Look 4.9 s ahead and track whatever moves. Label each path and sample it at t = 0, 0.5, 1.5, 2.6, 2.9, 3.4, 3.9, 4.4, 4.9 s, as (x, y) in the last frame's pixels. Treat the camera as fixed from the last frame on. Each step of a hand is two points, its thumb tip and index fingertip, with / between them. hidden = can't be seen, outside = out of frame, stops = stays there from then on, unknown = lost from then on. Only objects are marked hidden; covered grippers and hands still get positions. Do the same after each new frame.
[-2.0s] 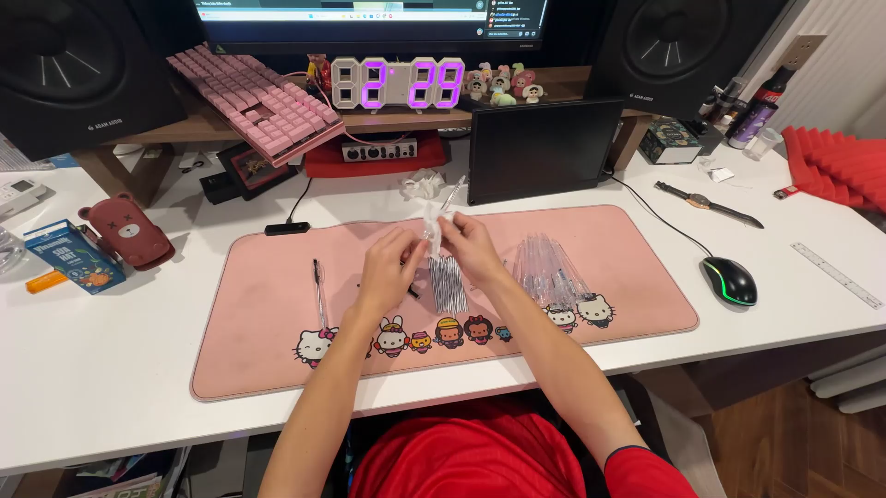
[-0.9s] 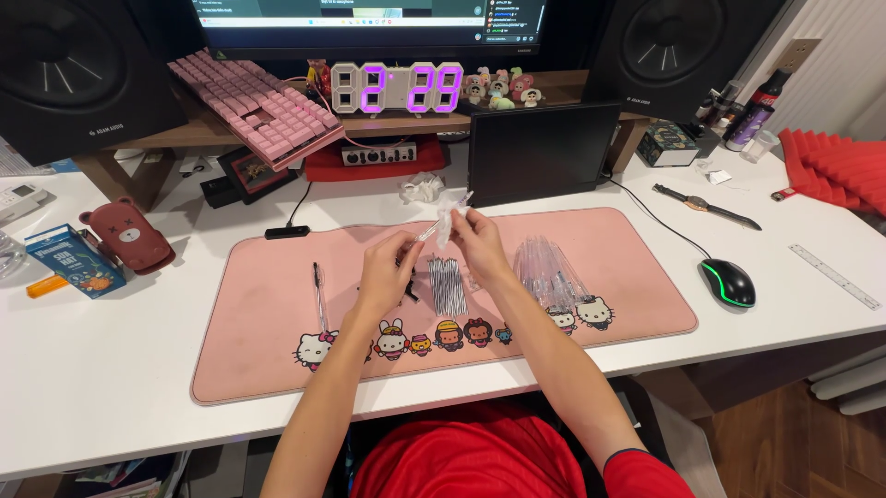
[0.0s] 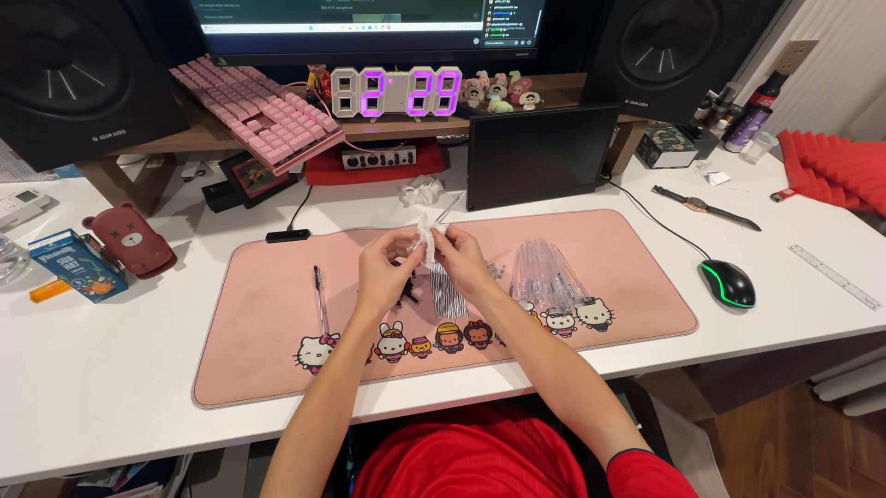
crumpled white tissue: (426, 235) (445, 227) (442, 228) (433, 242) (448, 229) (433, 239) (429, 242) (439, 236) (469, 216)
clear pen barrel: (439, 220) (431, 228) (378, 222) (425, 246) (434, 245) (433, 228) (431, 229) (433, 243) (419, 221)
left hand: (425, 247)/(418, 234) (419, 242)/(414, 230) (370, 218)/(381, 218) (417, 243)/(419, 241) (427, 251)/(437, 257) (424, 245)/(435, 258) (420, 247)/(430, 260) (426, 251)/(433, 267) (407, 237)/(410, 240)
right hand: (430, 229)/(423, 227) (451, 215)/(445, 210) (446, 217)/(441, 215) (436, 228)/(429, 224) (453, 213)/(446, 209) (436, 231)/(431, 227) (429, 234)/(426, 237) (444, 218)/(438, 215) (469, 212)/(481, 203)

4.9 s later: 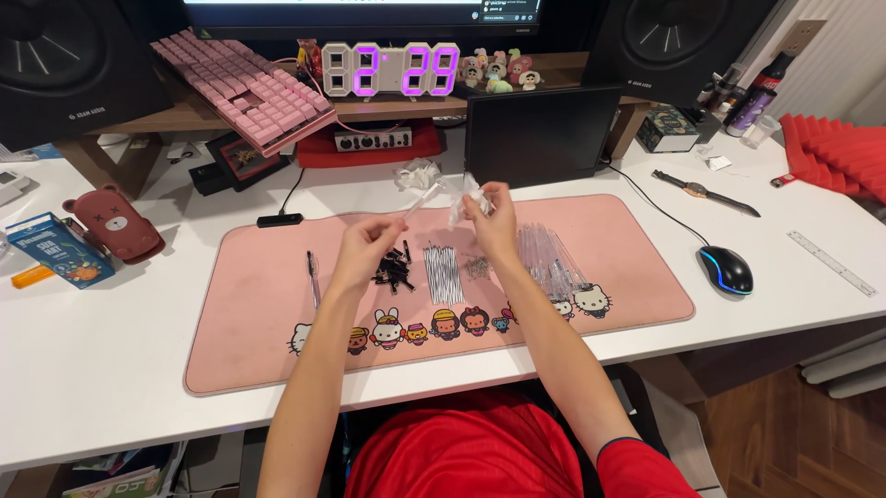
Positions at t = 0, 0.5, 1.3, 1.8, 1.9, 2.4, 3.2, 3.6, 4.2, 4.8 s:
clear pen barrel: (415, 206) (414, 206) (394, 219) (394, 224) (402, 213) (395, 208) (405, 211) (405, 213) (408, 209) (420, 208)
left hand: (403, 223)/(406, 226) (401, 218)/(405, 224) (396, 219)/(395, 217) (384, 213)/(386, 204) (379, 211)/(378, 207) (377, 210)/(373, 209) (387, 215)/(382, 212) (392, 217)/(388, 216) (390, 218)/(386, 216) (407, 226)/(403, 221)
right hand: (466, 197)/(478, 188) (456, 224)/(460, 208) (459, 249)/(463, 248) (458, 205)/(456, 199) (459, 202)/(455, 199) (451, 204)/(449, 199) (447, 205)/(447, 197) (448, 205)/(444, 199) (453, 200)/(443, 191) (454, 200)/(447, 182)

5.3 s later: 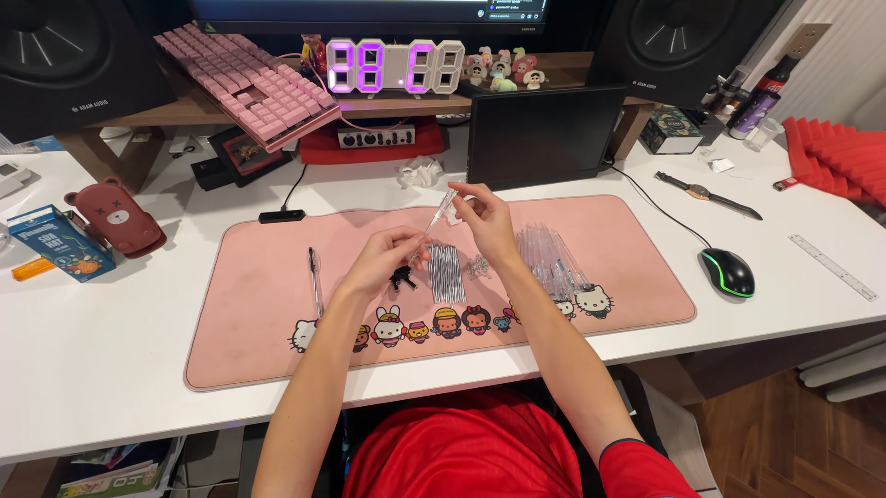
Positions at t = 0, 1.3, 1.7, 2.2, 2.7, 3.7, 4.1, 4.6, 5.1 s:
crumpled white tissue: (453, 209) (453, 209) (453, 209) (453, 209) (453, 209) (453, 209) (453, 209) (448, 206) (421, 203)
clear pen barrel: (436, 217) (368, 218) (350, 243) (351, 249) hidden hidden (354, 247) stops
thin white pen refill: hidden hidden hidden hidden hidden (456, 235) (433, 239) (393, 208) (410, 208)
left hand: (426, 237)/(431, 238) (366, 231)/(362, 216) (351, 250)/(343, 240) (353, 258)/(344, 247) (356, 252)/(345, 246) (356, 250)/(347, 250) (427, 244)/(435, 248) (394, 223)/(403, 228) (415, 222)/(411, 220)
right hand: (454, 199)/(450, 182) (455, 242)/(461, 246) (457, 251)/(462, 252) (458, 252)/(464, 251) (456, 252)/(465, 246) (450, 227)/(460, 232) (426, 205)/(424, 204) (457, 211)/(452, 201) (434, 203)/(436, 189)

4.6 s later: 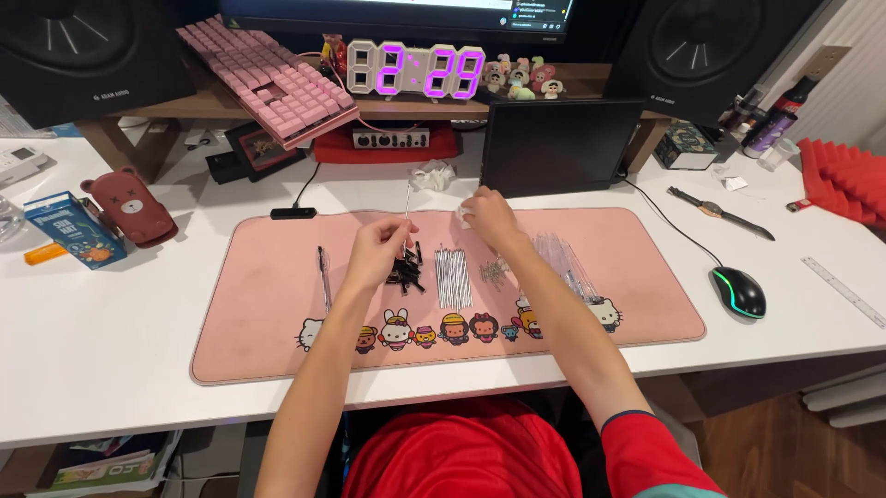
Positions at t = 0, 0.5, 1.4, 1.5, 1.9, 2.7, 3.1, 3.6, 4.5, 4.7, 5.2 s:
crumpled white tissue: (465, 212) (444, 208) (447, 219) (451, 215) (448, 213) (450, 215) (444, 218) (452, 217) (437, 221) (447, 214) (441, 221)
thin white pen refill: (407, 210) (424, 211) (444, 221) (443, 228) (439, 229) (437, 233) (428, 242) (420, 225) (436, 217) (437, 228) (443, 214)
left hand: (407, 225)/(416, 231) (429, 226)/(425, 222) (439, 236)/(437, 238) (441, 239)/(439, 239) (438, 236)/(434, 237) (425, 225)/(439, 218) (442, 236)/(444, 223) (434, 225)/(435, 213) (430, 231)/(415, 225) (437, 234)/(433, 233) (437, 239)/(440, 235)
right hand: (469, 216)/(464, 206) (449, 207)/(451, 193) (443, 208)/(439, 213) (451, 205)/(448, 211) (448, 204)/(444, 210) (457, 205)/(449, 201) (447, 214)/(440, 212) (455, 211)/(450, 210) (438, 219)/(434, 215) (451, 208)/(447, 205) (442, 215)/(439, 214)

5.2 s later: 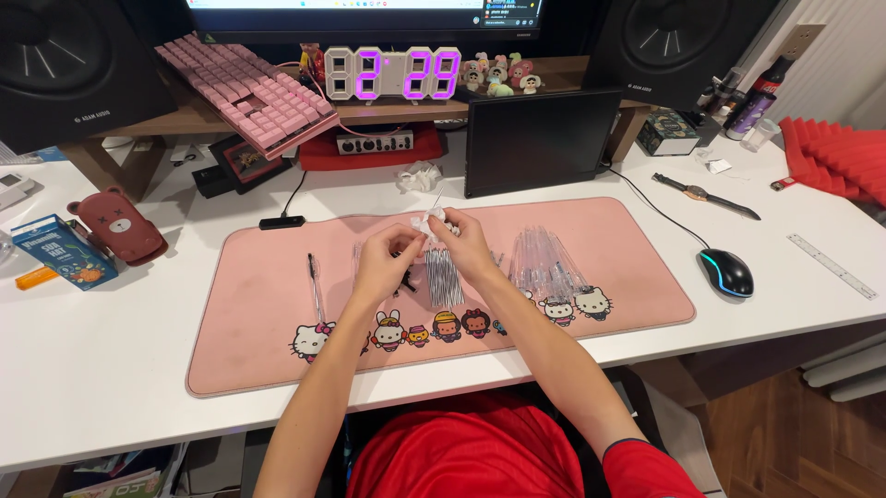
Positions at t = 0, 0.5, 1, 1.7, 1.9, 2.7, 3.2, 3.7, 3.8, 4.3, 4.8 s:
crumpled white tissue: (426, 224) (441, 214) (468, 200) (424, 227) (424, 227) (454, 207) (443, 214) (426, 228) (426, 228) (455, 210) (463, 204)
right hand: (429, 218)/(427, 217) (445, 202)/(442, 199) (471, 192)/(467, 188) (429, 220)/(424, 215) (428, 219)/(423, 214) (457, 198)/(451, 195) (449, 208)/(442, 205) (427, 220)/(422, 219) (428, 219)/(423, 218) (456, 202)/(449, 198) (468, 198)/(462, 194)

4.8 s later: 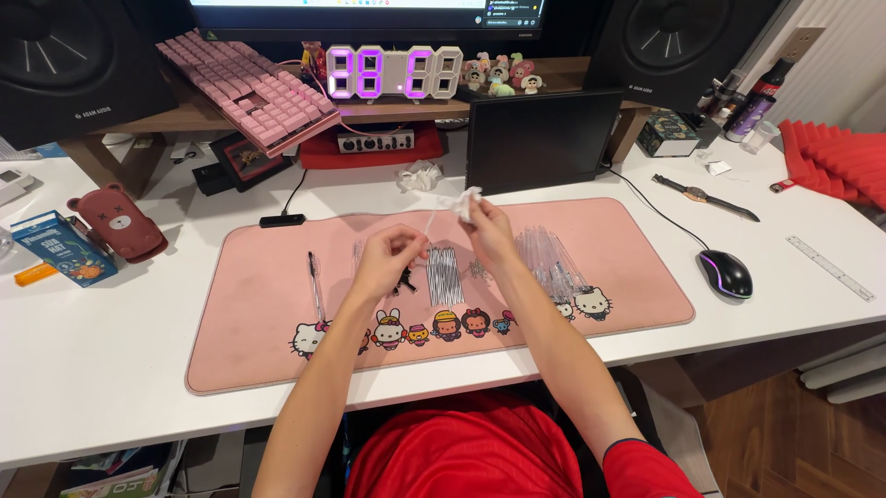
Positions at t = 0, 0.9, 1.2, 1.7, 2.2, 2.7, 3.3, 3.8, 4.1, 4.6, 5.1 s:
crumpled white tissue: (464, 203) (417, 259) (419, 256) (420, 254) (421, 253) (422, 252) (458, 229) (471, 201) (456, 205) (445, 214) (441, 210)
thin white pen refill: (429, 223) (414, 238) (409, 232) (406, 227) (401, 224) (398, 219) (367, 209) (372, 212) (374, 212) (387, 216) (392, 219)
left hand: (425, 242)/(429, 242) (411, 222)/(419, 221) (402, 218)/(411, 219) (406, 221)/(413, 219) (401, 220)/(403, 220) (407, 222)/(407, 222) (369, 205)/(371, 214) (374, 209)/(377, 217) (378, 209)/(380, 216) (396, 218)/(394, 225) (400, 221)/(399, 227)
right hand: (468, 197)/(462, 193) (419, 257)/(420, 261) (417, 251)/(418, 258) (417, 249)/(416, 257) (415, 247)/(413, 254) (416, 246)/(414, 254) (451, 209)/(453, 213) (479, 190)/(479, 189) (477, 196)/(476, 180) (463, 226)/(454, 221) (462, 222)/(455, 204)

